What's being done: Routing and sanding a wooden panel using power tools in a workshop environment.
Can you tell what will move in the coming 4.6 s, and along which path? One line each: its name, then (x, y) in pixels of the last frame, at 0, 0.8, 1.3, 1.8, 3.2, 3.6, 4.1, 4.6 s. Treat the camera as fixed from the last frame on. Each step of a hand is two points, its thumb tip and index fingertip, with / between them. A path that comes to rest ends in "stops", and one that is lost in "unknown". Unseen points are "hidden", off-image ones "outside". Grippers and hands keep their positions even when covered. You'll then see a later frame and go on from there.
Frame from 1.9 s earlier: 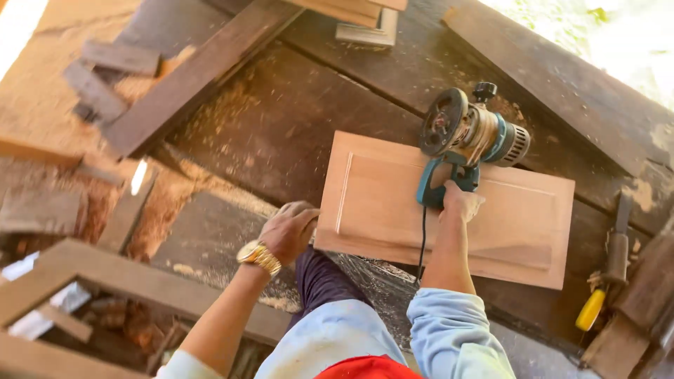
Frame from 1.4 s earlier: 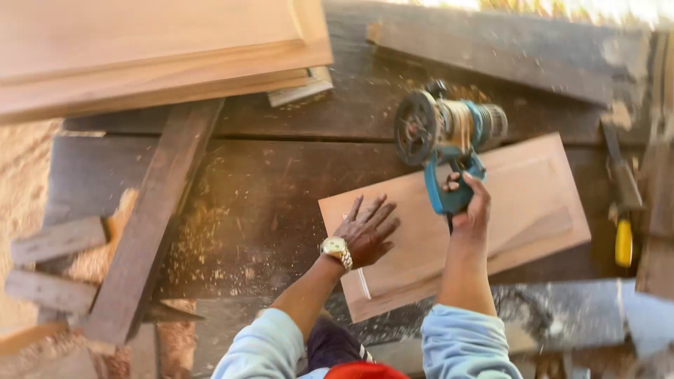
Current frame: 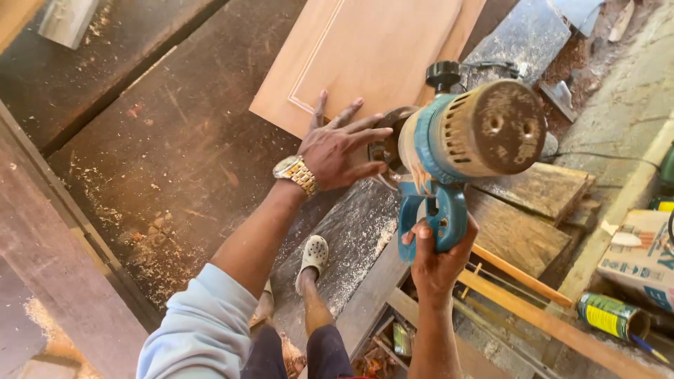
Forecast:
teal wood router: (458, 147) (446, 129) (449, 123) (447, 119) stops
left hand: (375, 170)/(389, 132) (384, 119)/(382, 112) (385, 121)/(382, 115) (381, 118)/(382, 115) (383, 118)/(387, 109) (383, 122)/(386, 110) (387, 126)/(382, 120) (386, 125)/(382, 118)
right hand: (422, 223)/(451, 205) (424, 197)/(462, 176) (445, 183)/(471, 160) (428, 186)/(469, 161) (431, 178)/(444, 163) (428, 179)/(437, 165) (429, 184)/(439, 171) (429, 179)/(437, 171)

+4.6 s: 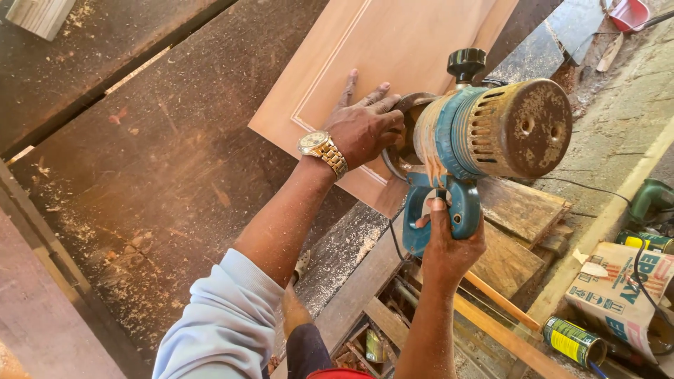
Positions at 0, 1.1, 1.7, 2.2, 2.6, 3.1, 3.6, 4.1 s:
teal wood router: (469, 142) (457, 133) (459, 115) (454, 110) (451, 105) (454, 101) (455, 100) (458, 98)
left hand: (399, 139)/(396, 131) (392, 137)/(391, 132) (394, 126)/(392, 122) (392, 124)/(390, 123) (393, 120)/(391, 118) (395, 118)/(392, 116) (398, 117)/(395, 113) (401, 116)/(398, 111)
right hand: (441, 199)/(449, 191) (435, 193)/(446, 185) (438, 178)/(450, 171) (441, 172)/(450, 165) (440, 166)/(450, 159) (446, 162)/(461, 162) (445, 160)/(456, 157) (449, 153)/(459, 151)

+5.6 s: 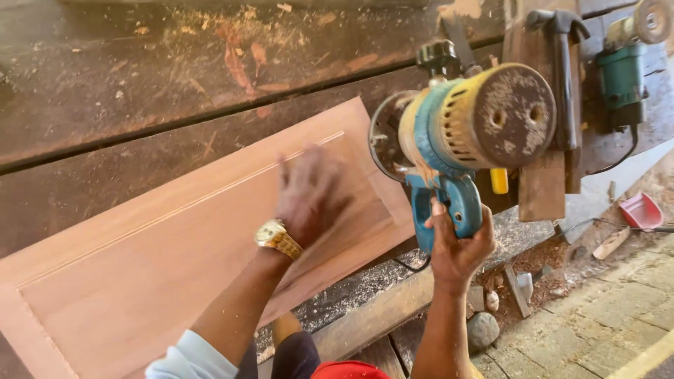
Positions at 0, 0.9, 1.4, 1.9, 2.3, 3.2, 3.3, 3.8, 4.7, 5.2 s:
teal wood router: (455, 137) (397, 106) (394, 101) (394, 100) (399, 99) (408, 111) (408, 111) (413, 117) (420, 138) (424, 144)
left hand: (357, 210)/(349, 165) (344, 121)/(344, 108) (346, 121)/(344, 108) (345, 117)/(342, 108) (346, 116)/(344, 108) (348, 125)/(354, 116) (345, 125)/(354, 116) (351, 133)/(357, 121) (357, 146)/(361, 138) (357, 143)/(369, 141)
right hand: (438, 205)/(452, 202) (391, 164)/(402, 159) (393, 158)/(403, 151) (392, 158)/(402, 150) (392, 166)/(407, 150) (393, 181)/(402, 171) (393, 180)/(400, 173) (395, 190)/(402, 182) (398, 206)/(406, 199) (402, 210)/(408, 203)

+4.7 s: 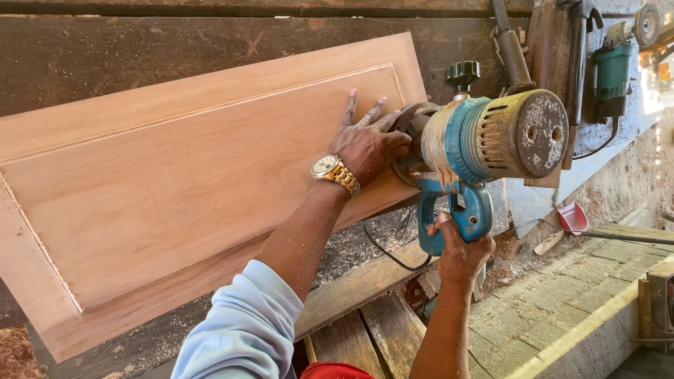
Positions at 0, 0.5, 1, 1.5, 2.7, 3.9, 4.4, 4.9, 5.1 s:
teal wood router: (474, 147) (476, 153) (479, 158) (475, 156) (436, 98) (414, 2) outside outside outside
light wooden raised panel: (216, 184) (216, 184) (216, 184) (216, 184) (216, 184) (216, 184) (121, 115) (183, 81) (166, 107)
left hand: (406, 150)/(408, 141) (403, 146)/(414, 143) (411, 162)/(413, 155) (405, 157)/(409, 152) (357, 144)/(380, 110) (265, 124)/(274, 101) (288, 128)/(288, 96) (27, 161)/outside (34, 187)/outside
right hand: (443, 215)/(451, 208) (447, 219)/(453, 213) (448, 225)/(454, 218) (446, 224)/(458, 211) (418, 184)/(431, 167) (417, 121)/(427, 102) (425, 78)/(434, 62) unknown

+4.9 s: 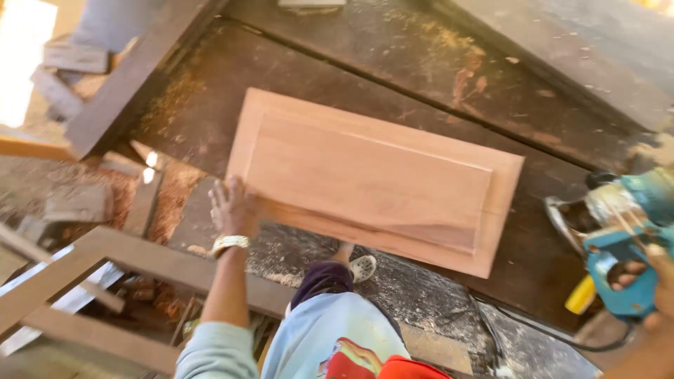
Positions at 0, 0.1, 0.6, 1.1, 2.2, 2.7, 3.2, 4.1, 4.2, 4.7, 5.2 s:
teal wood router: (613, 224) (614, 222) (659, 217) outside outside outside stops
light wooden raised panel: (371, 181) (348, 191) (319, 213) (408, 168) stops
teal angle grinder with sanding disc: outside outside outside outside outside outside outside (589, 241) (560, 241) (462, 221) (469, 246)
left hand: (253, 192)/(232, 175) (245, 209)/(229, 191) (255, 229)/(240, 214) (343, 241)/(306, 215) (338, 240)/(295, 209) unknown

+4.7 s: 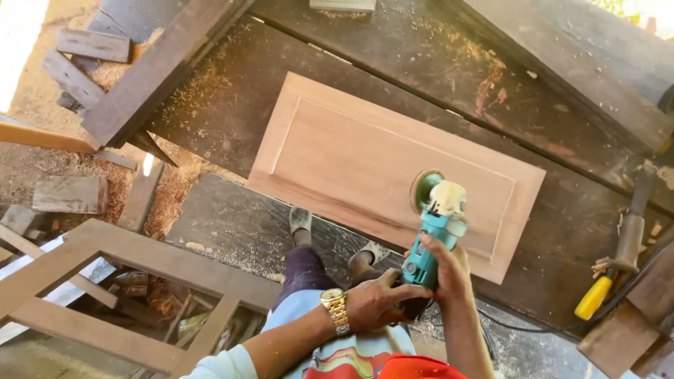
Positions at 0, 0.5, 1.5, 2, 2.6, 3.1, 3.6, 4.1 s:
teal angle grinder with sanding disc: (433, 240) (445, 268) (386, 327) (388, 283) (390, 240) (443, 288) hidden hidden
black grinder power cord with plug: (516, 327) (494, 353) outside outside outside (393, 375) (419, 322) (454, 322)
left hand: (408, 324)/(429, 293) (370, 343)/(385, 306) (339, 355)/(335, 325) unknown
right hand: (428, 238)/(423, 234) (405, 261)/(409, 246) outside unknown

